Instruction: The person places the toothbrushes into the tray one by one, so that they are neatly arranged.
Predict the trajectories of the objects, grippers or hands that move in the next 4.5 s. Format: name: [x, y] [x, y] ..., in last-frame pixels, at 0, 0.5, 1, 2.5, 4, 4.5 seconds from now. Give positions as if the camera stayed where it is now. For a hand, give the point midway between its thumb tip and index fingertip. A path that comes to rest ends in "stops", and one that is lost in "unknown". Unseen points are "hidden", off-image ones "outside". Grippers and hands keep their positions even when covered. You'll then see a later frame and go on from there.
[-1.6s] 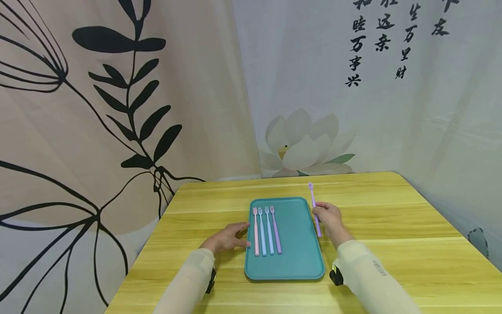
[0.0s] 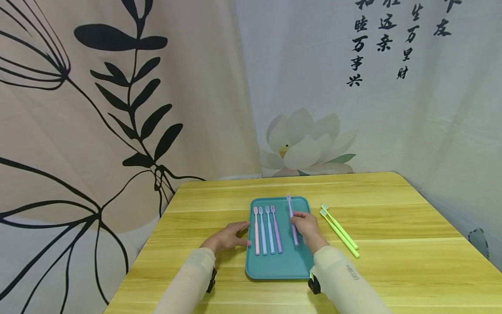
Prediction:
purple toothbrush: [293, 221] [289, 222] [286, 225] [284, 229] stops
right hand: [287, 218] [283, 220] [281, 222] [280, 226] [290, 213] [308, 207]

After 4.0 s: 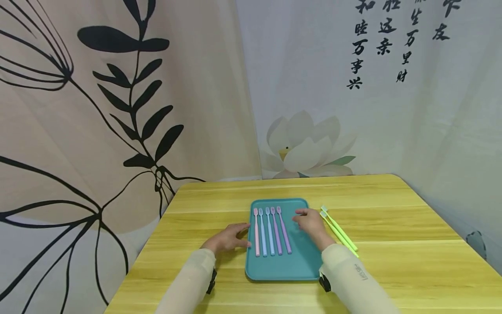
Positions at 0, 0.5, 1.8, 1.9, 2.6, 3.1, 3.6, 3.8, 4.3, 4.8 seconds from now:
right hand: [290, 215] [308, 209] [337, 221] stops

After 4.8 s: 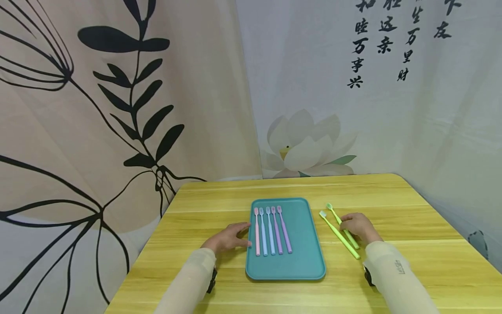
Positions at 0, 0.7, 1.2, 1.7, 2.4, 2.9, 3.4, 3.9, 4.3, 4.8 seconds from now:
green toothbrush: [344, 227] [344, 224] [344, 222] [346, 214] [335, 209] [328, 208] [323, 209] [316, 211] [312, 213] [307, 216]
right hand: [336, 223] [337, 220] [337, 217] [340, 210] [329, 204] [322, 204] [317, 205] [310, 207] [306, 210] [302, 213]

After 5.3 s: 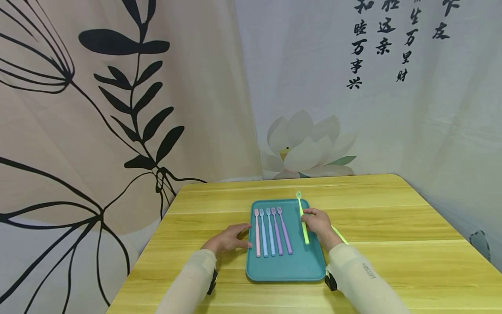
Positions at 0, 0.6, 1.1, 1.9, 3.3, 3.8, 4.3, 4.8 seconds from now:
green toothbrush: [303, 218] [299, 222] [295, 225] [293, 227] stops
right hand: [297, 215] [293, 218] [290, 221] [288, 224] [286, 226] [287, 223] [292, 219] [302, 215]

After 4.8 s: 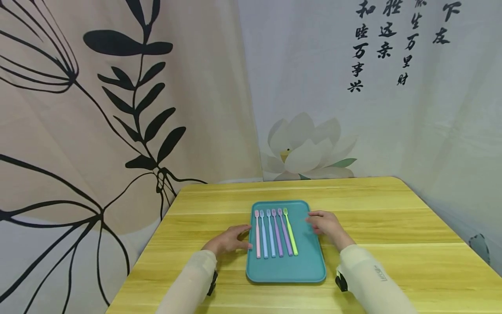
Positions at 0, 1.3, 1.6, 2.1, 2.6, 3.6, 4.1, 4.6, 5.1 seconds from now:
right hand: [303, 217] [333, 228] [333, 231] [331, 232] [331, 232] [332, 229] [332, 229] [332, 227] [326, 225]

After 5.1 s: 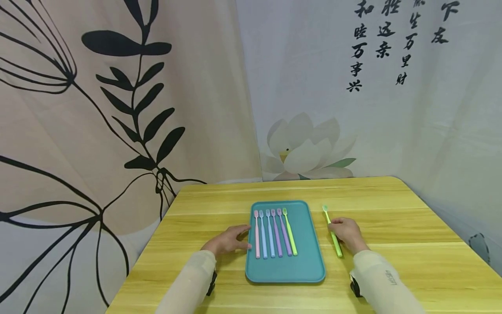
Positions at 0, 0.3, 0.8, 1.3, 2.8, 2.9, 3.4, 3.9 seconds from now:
green toothbrush: [333, 231] [326, 227] [318, 224] [307, 224] [297, 229] stops
right hand: [325, 224] [319, 221] [310, 218] [301, 217] [291, 222] stops

